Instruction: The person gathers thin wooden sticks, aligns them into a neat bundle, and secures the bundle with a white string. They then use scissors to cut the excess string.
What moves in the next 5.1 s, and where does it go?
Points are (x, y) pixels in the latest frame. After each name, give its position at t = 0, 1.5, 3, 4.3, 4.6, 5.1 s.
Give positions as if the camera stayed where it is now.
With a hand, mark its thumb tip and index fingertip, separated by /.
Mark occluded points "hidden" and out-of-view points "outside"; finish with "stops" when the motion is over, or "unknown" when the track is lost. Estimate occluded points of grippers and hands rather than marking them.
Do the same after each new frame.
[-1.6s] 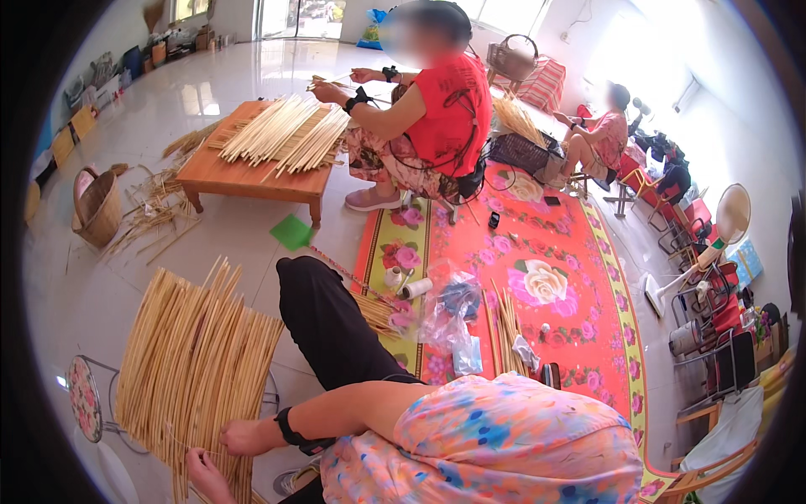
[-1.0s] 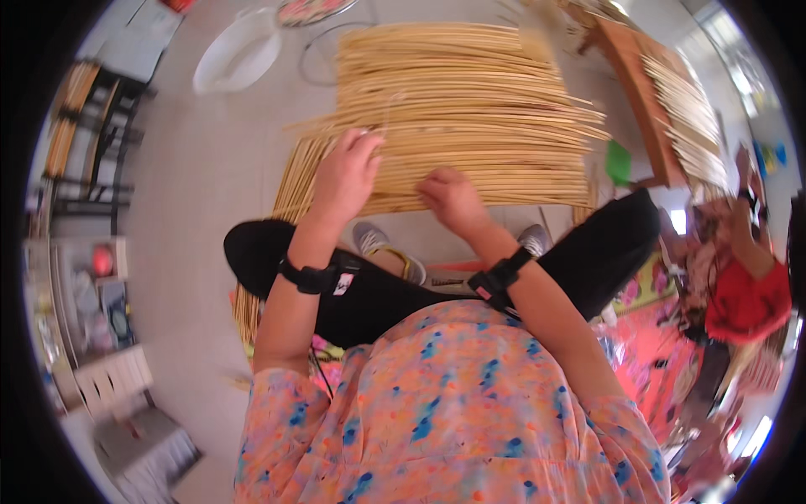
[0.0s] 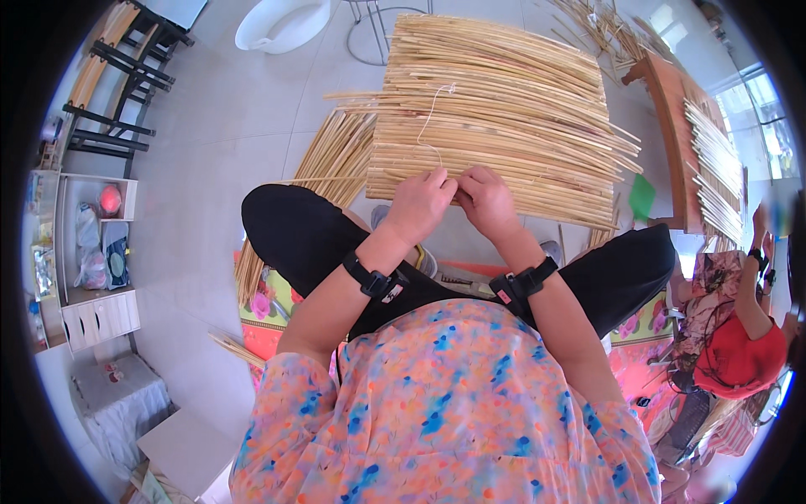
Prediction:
left hand: (446, 193)/(444, 191) (426, 187)/(427, 183) (428, 187)/(424, 183) (440, 193)/(436, 180) (442, 191)/(438, 184) (432, 188)/(431, 183)
right hand: (458, 192)/(458, 186) (440, 194)/(445, 190) (431, 194)/(439, 187) (450, 191)/(451, 182) stops

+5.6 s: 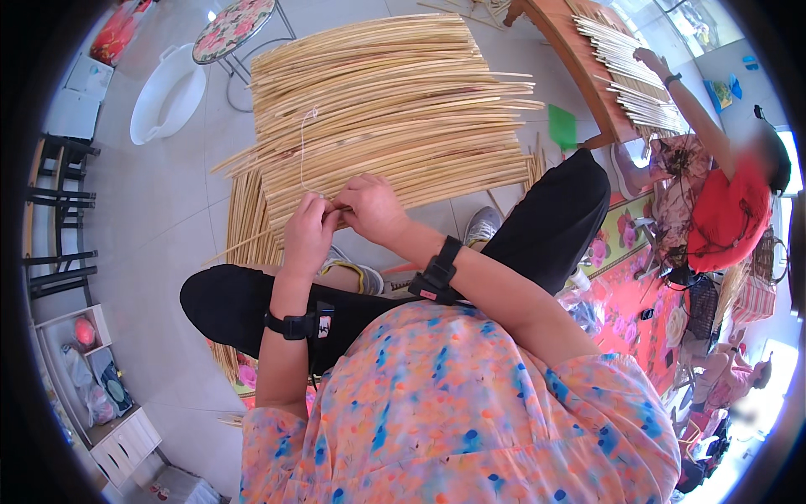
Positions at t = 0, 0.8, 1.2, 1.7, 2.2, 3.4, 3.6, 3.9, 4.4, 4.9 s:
pair of thin wooden sticks: (332, 208) (332, 212) (334, 207) (336, 207) (337, 206) (333, 207) (334, 207) (348, 202) (369, 191) (379, 188)
left hand: (338, 212)/(329, 212) (307, 199)/(302, 192) (341, 215)/(334, 203) (344, 211)/(337, 208) (343, 214)/(333, 203) (334, 213)/(327, 210) (308, 209)/(300, 197) (164, 259)/(154, 257) (247, 344)/(247, 349) (307, 374)/(310, 378)
right hand: (343, 215)/(340, 207) (346, 209)/(348, 204) (347, 207)/(347, 202) (347, 209)/(347, 204) (357, 203)/(352, 197) (344, 213)/(343, 206) (349, 210)/(347, 205) (360, 200)/(361, 197) (374, 183)/(376, 180) (382, 181)/(383, 180)

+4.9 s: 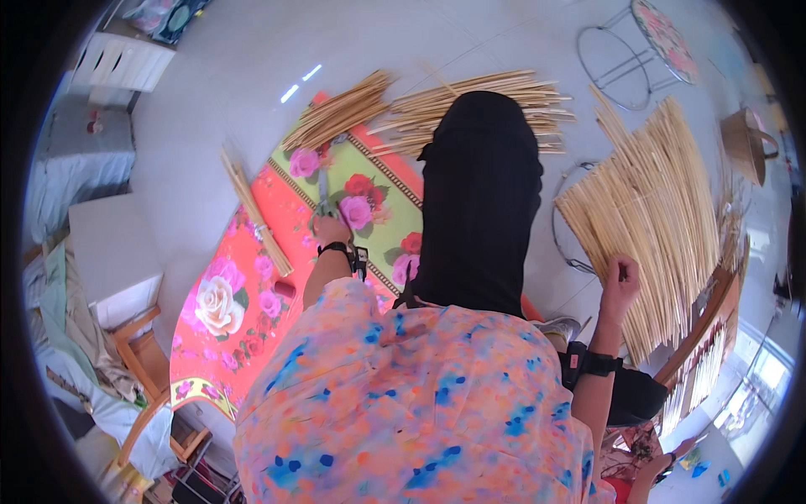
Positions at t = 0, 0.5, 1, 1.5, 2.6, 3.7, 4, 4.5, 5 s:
green-handled scissors: (325, 197) (311, 208) (334, 218) (319, 140) (538, 280) (553, 283) (554, 288) (564, 286) (567, 285)
pair of thin wooden sticks: (606, 256) (599, 246) (600, 242) stops
left hand: (336, 223)/(332, 226) (337, 222)/(314, 224) (345, 218)/(342, 226) (337, 125)/(336, 132) (517, 294)/(525, 305) (534, 303)/(543, 309) (530, 308)/(538, 316) (545, 311)/(550, 316) (548, 313)/(553, 313)
right hand: (614, 258)/(614, 258) (607, 252)/(609, 253) (604, 252)/(608, 252) (598, 251)/(600, 252) (596, 243)/(598, 242) (598, 246)/(601, 244) (598, 246)/(600, 245) (603, 250)/(604, 247) (604, 249)/(608, 246)

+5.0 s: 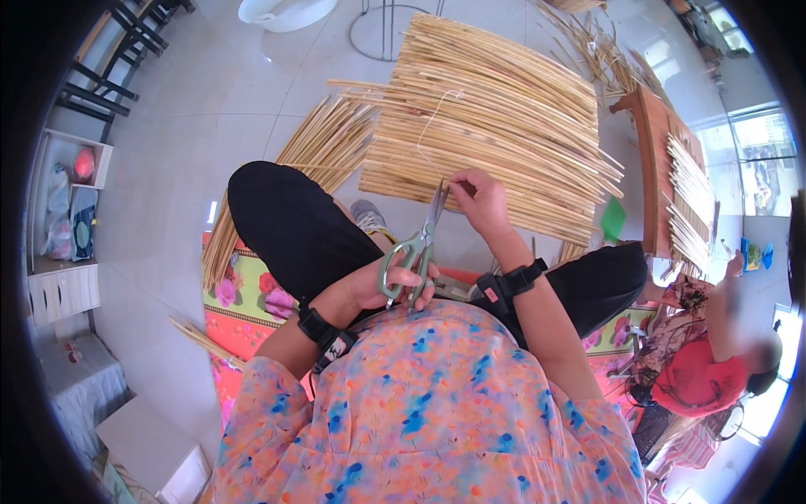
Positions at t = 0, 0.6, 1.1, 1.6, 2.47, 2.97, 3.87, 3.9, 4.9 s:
green-handled scissors: (421, 243) (431, 236) (433, 235) (420, 222) (292, 291) hidden hidden hidden hidden
left hand: (416, 278)/(434, 274) (435, 270)/(444, 263) (435, 272)/(447, 263) (421, 271)/(440, 244) (297, 301)/(283, 298) (312, 289)/(305, 280) (452, 182)/(457, 170) (452, 180)/(456, 169) (430, 170)/(431, 168)

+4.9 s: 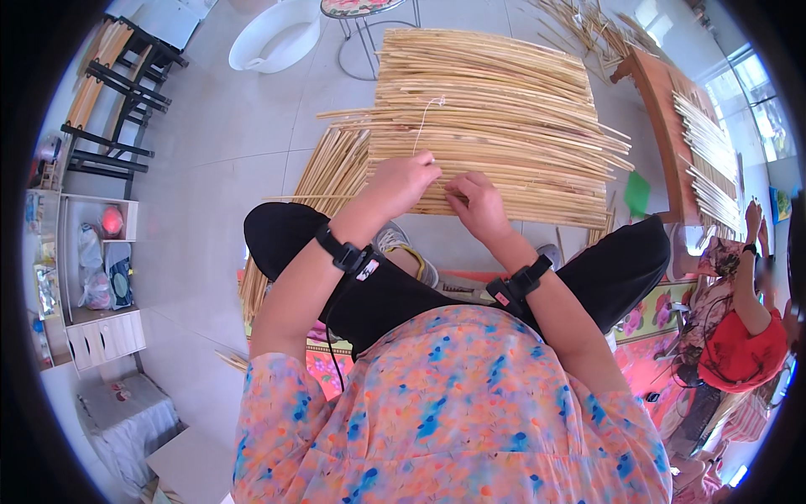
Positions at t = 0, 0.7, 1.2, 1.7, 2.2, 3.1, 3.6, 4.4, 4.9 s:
pair of thin wooden sticks: (441, 197) (434, 196) (433, 197) (433, 195) (446, 207) (482, 202) (478, 197) (479, 205) (470, 205)
left hand: (428, 182)/(430, 180) (411, 134)/(412, 128) (420, 205)/(426, 193) (416, 204)/(418, 195) (417, 223)/(416, 212) (430, 207)/(441, 204) (424, 200)/(432, 194) (408, 212)/(410, 208) (421, 218)/(425, 205)
right hand: (451, 196)/(451, 187) (448, 202)/(448, 194) (441, 203)/(442, 195) (452, 204)/(451, 197) (468, 230)/(469, 231) (536, 181)/(529, 185) (530, 182)/(526, 184) (501, 192)/(499, 196) (517, 190)/(514, 190)

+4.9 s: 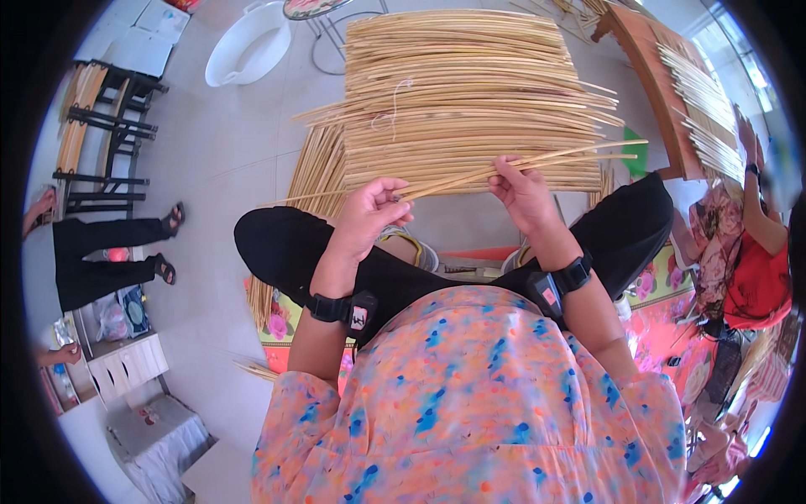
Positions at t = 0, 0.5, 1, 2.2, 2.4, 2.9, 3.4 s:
left hand: (405, 202)/(407, 188) (396, 186)/(399, 179) (359, 184)/(362, 179) (384, 171)/(388, 172) (389, 172)/(394, 175) stops
right hand: (500, 159)/(497, 160) (499, 159)/(496, 160) (504, 151)/(496, 152) (513, 146)/(511, 145) stops

